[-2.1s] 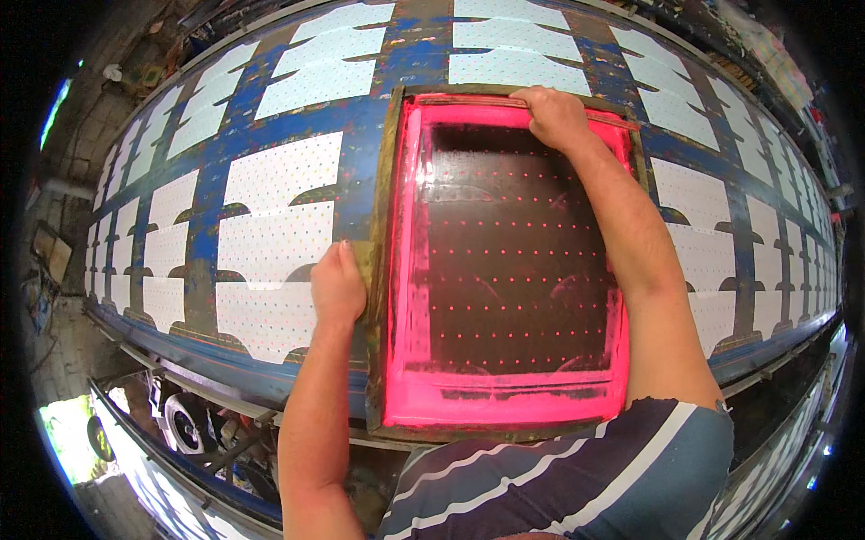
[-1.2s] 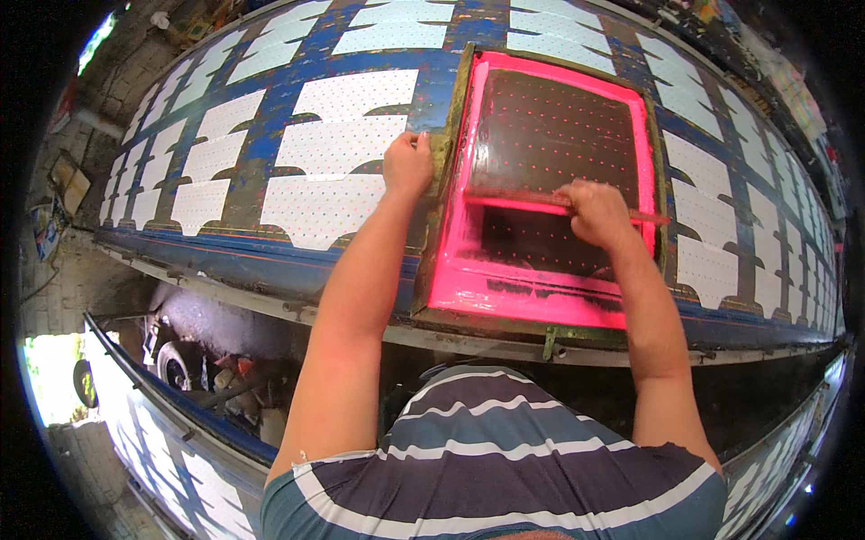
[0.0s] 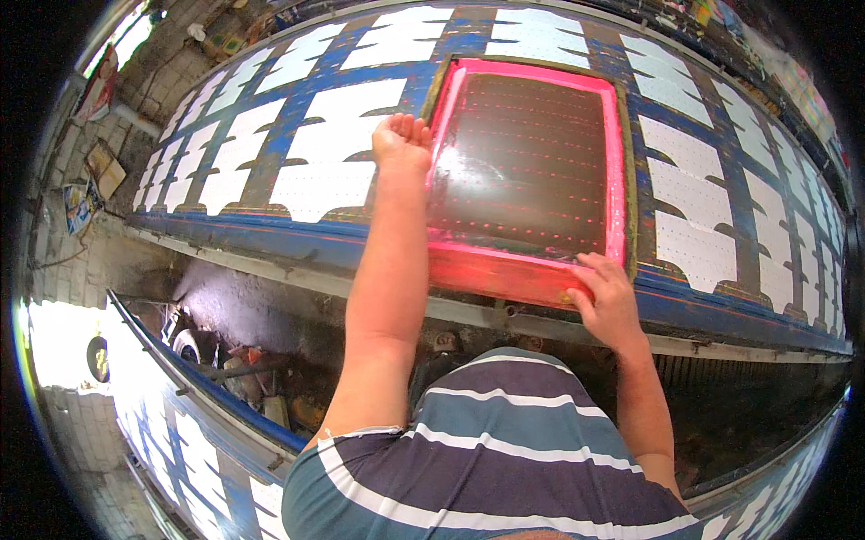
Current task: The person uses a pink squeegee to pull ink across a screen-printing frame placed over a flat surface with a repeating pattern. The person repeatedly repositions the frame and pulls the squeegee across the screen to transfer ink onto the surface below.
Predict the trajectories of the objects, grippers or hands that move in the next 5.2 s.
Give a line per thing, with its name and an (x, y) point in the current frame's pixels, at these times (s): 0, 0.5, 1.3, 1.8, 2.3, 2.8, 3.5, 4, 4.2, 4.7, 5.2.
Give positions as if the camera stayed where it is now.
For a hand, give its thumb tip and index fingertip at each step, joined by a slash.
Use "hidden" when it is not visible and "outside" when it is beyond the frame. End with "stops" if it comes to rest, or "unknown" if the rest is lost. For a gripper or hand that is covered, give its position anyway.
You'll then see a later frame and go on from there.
screen-printing frame with pink border: (527, 165) (526, 176) (547, 175) (632, 184) (677, 205) (687, 209) stops
pink ink-stained squeegee: (511, 277) (515, 291) (515, 291) (515, 291) (515, 291) (515, 291) (708, 304) (701, 277) (698, 226) (681, 134) (681, 125)
left hand: (387, 117)/(397, 116) (401, 172)/(386, 165) (401, 161)/(396, 157) (516, 163)/(504, 155) (600, 193)/(590, 183) (614, 201)/(603, 191) (627, 189)/(605, 182) (627, 191)/(603, 183) (620, 190)/(599, 183) (605, 202)/(590, 194) (607, 202)/(594, 194)
right hand: (572, 293)/(578, 270) (611, 266)/(628, 241) (641, 253)/(643, 230) (714, 270)/(716, 248) (739, 295)/(744, 275) (741, 304)/(751, 283) (717, 310)/(705, 296) (707, 286)/(698, 265) (703, 232)/(694, 215) (682, 134)/(674, 126) (683, 126)/(675, 118)

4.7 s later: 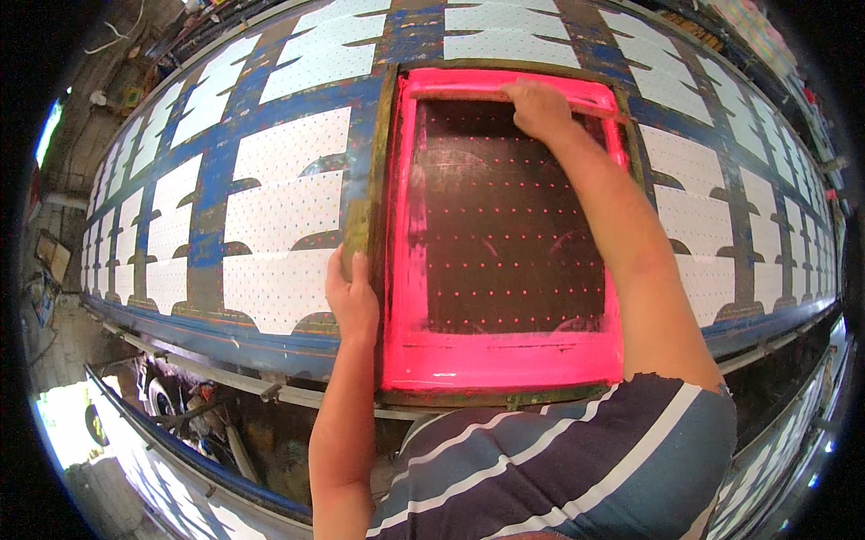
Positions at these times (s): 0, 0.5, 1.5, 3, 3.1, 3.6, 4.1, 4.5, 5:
screen-printing frame with pink border: (506, 219) (506, 219) (506, 219) (529, 219) (538, 214) (646, 220) (682, 231) stops
pink ink-stained squeegee: (520, 99) (522, 85) (529, 367) (546, 383) (546, 383) (546, 383) (546, 383) (546, 383) (705, 340)
left hand: (358, 254)/(351, 242) (355, 257)/(349, 245) (379, 229)/(353, 218) (353, 243)/(349, 242) (359, 238)/(353, 236) (522, 233)/(509, 224) (608, 250)/(593, 238) (620, 250)/(600, 243) (621, 235)/(587, 226)
right hand: (517, 100)/(504, 92) (519, 87)/(509, 79) (506, 377)/(512, 353) (642, 311)/(650, 286) (652, 302)/(658, 281) (717, 297)/(721, 278) (735, 302)/(740, 285) (739, 312)/(748, 297) (713, 349)/(710, 337)

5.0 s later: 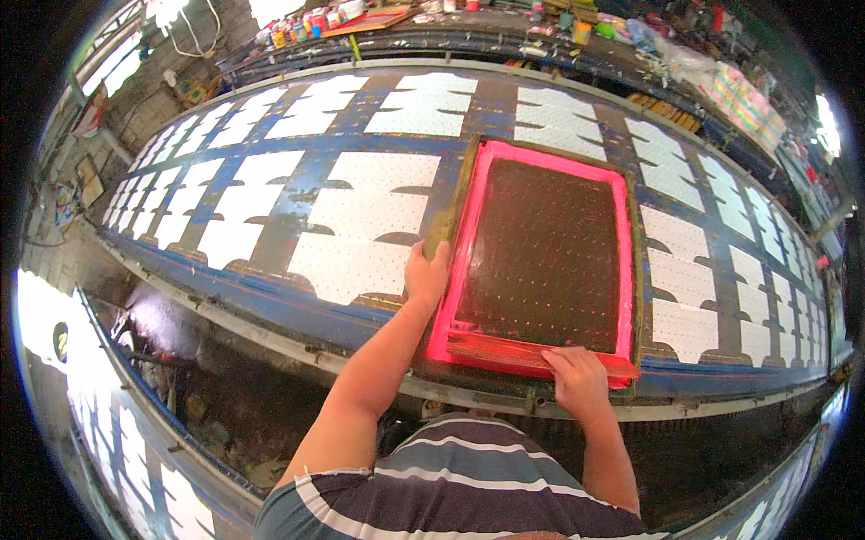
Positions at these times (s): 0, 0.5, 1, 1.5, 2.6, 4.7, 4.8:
screen-printing frame with pink border: (543, 259) (543, 259) (543, 259) (543, 259) (543, 259) (573, 265) (577, 262)
pink ink-stained squeegee: (545, 359) (540, 371) (551, 255) (556, 168) (550, 332) (591, 378) (591, 378)
left hand: (444, 244)/(427, 242) (442, 246)/(431, 232) (433, 250)/(425, 236) (422, 258)/(415, 244) (436, 243)/(423, 233) (445, 246)/(440, 238) (454, 246)/(449, 237)
right hand: (558, 372)/(547, 354) (547, 383)/(536, 360) (554, 263)/(543, 247) (556, 169)/(546, 161) (550, 336)/(539, 323) (652, 330)/(654, 316) (658, 330)/(659, 316)

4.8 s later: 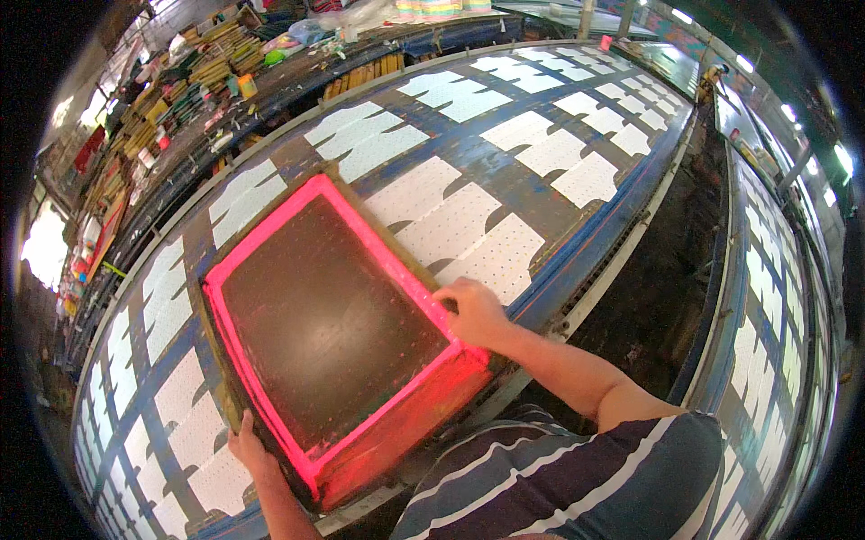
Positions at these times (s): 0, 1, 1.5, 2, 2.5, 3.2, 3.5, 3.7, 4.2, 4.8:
screen-printing frame with pink border: (327, 335) (444, 249) stops
pink ink-stained squeegee: (411, 429) (411, 429) (540, 316) (532, 292) (545, 319) (436, 214) (399, 178) (392, 170) (403, 178) (501, 267)
left hand: (247, 414)/(242, 408) (374, 321)/(364, 322) (383, 316)/(371, 321) (380, 302)/(358, 309) (377, 301)/(357, 306) (369, 326)/(355, 320) (369, 331)/(358, 324) (371, 335)/(359, 328) (368, 335)/(356, 331) (368, 315)/(351, 316)
right hand: (447, 314)/(436, 301) (560, 235)/(551, 225) (565, 302)/(547, 290) (538, 292)/(519, 294) (552, 314)/(527, 312) (440, 219)/(421, 215) (404, 182)/(387, 181) (396, 171)/(380, 171) (404, 182)/(396, 182) (503, 271)/(486, 272)

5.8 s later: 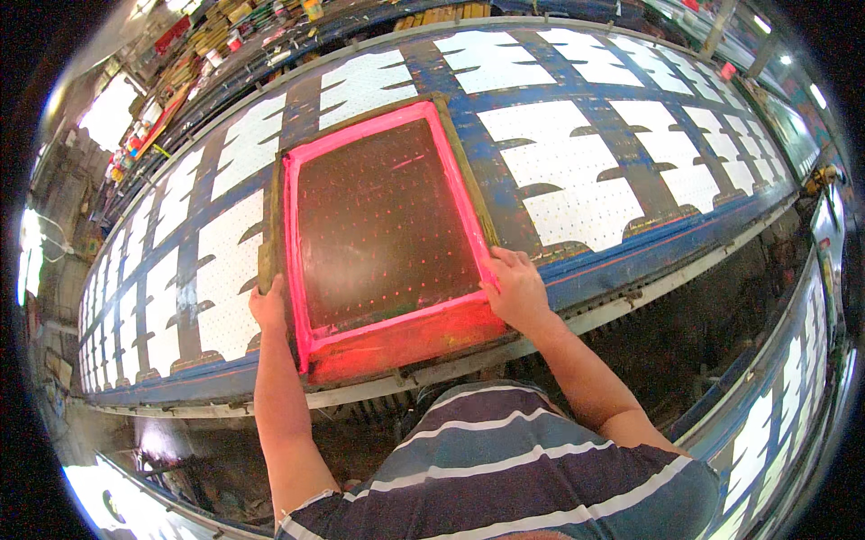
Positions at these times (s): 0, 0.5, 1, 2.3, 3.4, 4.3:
screen-printing frame with pink border: (381, 236) (385, 236) (405, 214) (555, 181) stops
pink ink-stained squeegee: (412, 343) (412, 343) (412, 343) (412, 343) (619, 265) (539, 132)
left hand: (279, 276)/(275, 276) (282, 281)/(279, 281) (287, 267)/(284, 264) (474, 218)/(457, 220) (686, 534)/(713, 510) (682, 282)/(682, 254)
right hand: (480, 287)/(482, 261) (501, 270)/(496, 244) (528, 241)/(521, 222) (656, 225)/(654, 208) (625, 267)/(610, 260) (548, 132)/(532, 125)

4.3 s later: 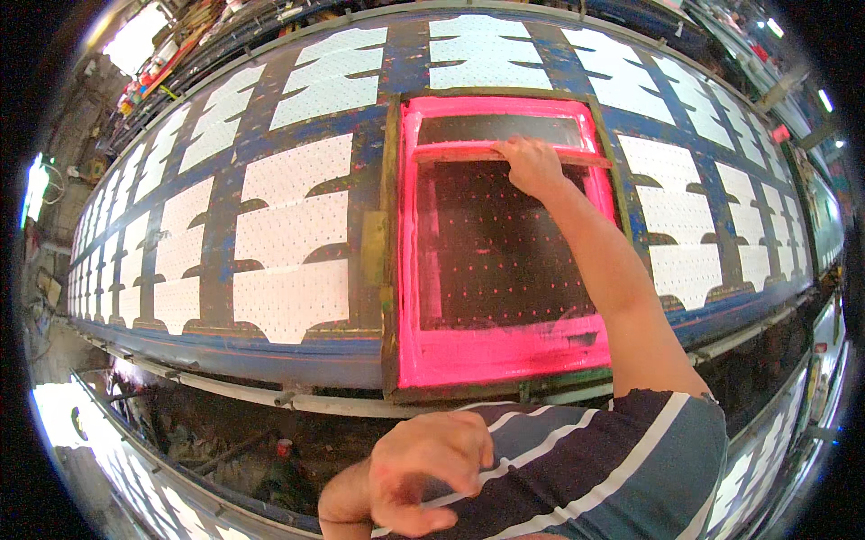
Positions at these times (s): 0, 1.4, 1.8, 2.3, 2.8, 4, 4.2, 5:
screen-printing frame with pink border: (500, 229) (500, 229) (500, 229) (500, 229) (500, 229) (612, 223) (640, 225) (649, 218)
pink ink-stained squeegee: (511, 157) (541, 306) (532, 340) (541, 350) (518, 365) stops
left hand: (467, 512)/(479, 492) (431, 529)/(447, 520) outside (596, 467)/(587, 461) (370, 273)/(324, 259) (502, 235)/(489, 227) (558, 240)/(543, 230) (601, 242)/(585, 236)
right hand: (517, 162)/(499, 149) (533, 327)/(518, 314) (506, 378)/(518, 350) (598, 364)/(602, 350) (615, 318)/(627, 291) (694, 291)/(695, 278) (709, 291)/(711, 278) (719, 314)/(725, 295)

